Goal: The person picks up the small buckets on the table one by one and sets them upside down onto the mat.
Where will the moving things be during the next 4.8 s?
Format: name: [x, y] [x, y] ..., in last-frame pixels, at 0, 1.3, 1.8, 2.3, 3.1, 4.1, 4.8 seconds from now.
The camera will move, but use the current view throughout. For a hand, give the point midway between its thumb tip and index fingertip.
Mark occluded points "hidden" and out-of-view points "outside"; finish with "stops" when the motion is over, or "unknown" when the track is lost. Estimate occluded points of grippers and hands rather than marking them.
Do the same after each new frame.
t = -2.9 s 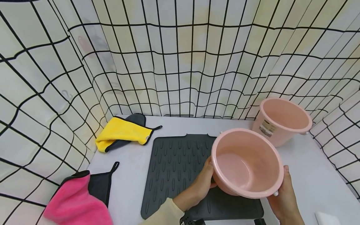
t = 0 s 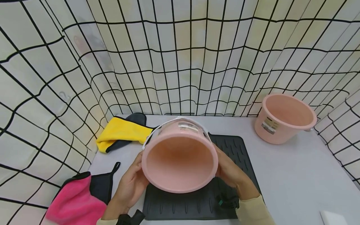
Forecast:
small pink bucket: [180, 156] [177, 152] [177, 153] [177, 155] [176, 153] [175, 150] [175, 150]
left hand: [142, 152] [148, 152] [144, 149] [145, 147] [146, 151] [150, 153] [154, 154]
right hand: [199, 142] [192, 143] [194, 137] [194, 135] [190, 137] [186, 144] [184, 147]

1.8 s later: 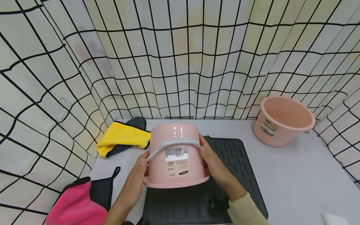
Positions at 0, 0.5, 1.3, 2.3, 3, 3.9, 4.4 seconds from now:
left hand: [143, 152] [144, 151] [145, 155] [149, 157] [153, 157] [156, 158] [156, 158]
right hand: [192, 140] [193, 138] [189, 140] [185, 147] [183, 150] [181, 153] [180, 153]

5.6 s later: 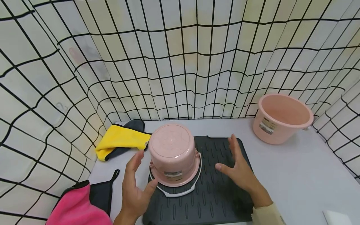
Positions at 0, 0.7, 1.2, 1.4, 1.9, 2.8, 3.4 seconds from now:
small pink bucket: [281, 119] [281, 119] [281, 119] [281, 119] [281, 119] [281, 118] [273, 119]
left hand: [144, 161] [217, 130] [241, 120] [242, 117] [244, 111] stops
right hand: [217, 149] [299, 117] [320, 112] [317, 115] [297, 113] [289, 114] [284, 115]

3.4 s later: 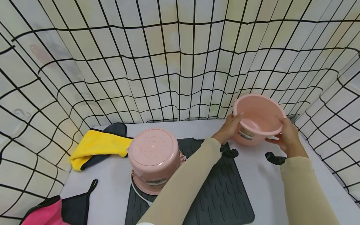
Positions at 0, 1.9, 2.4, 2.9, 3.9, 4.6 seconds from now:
small pink bucket: [258, 120] [243, 141] [233, 151] [228, 157] [225, 155] [222, 156]
left hand: [230, 113] [203, 136] [193, 139] [193, 142] [193, 142] [193, 150]
right hand: [268, 115] [261, 131] [253, 143] [244, 139] [241, 140] [233, 145]

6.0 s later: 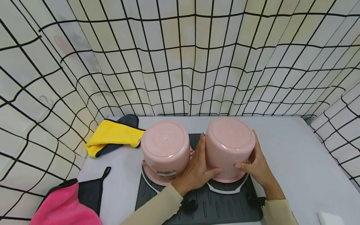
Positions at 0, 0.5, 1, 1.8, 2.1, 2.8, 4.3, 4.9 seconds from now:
left hand: [205, 153] [205, 153] [205, 152] [203, 155] [204, 157] [205, 161] [195, 183] [145, 177]
right hand: [236, 147] [235, 148] [232, 149] [233, 151] [232, 151] [234, 152] [243, 154] [248, 159]

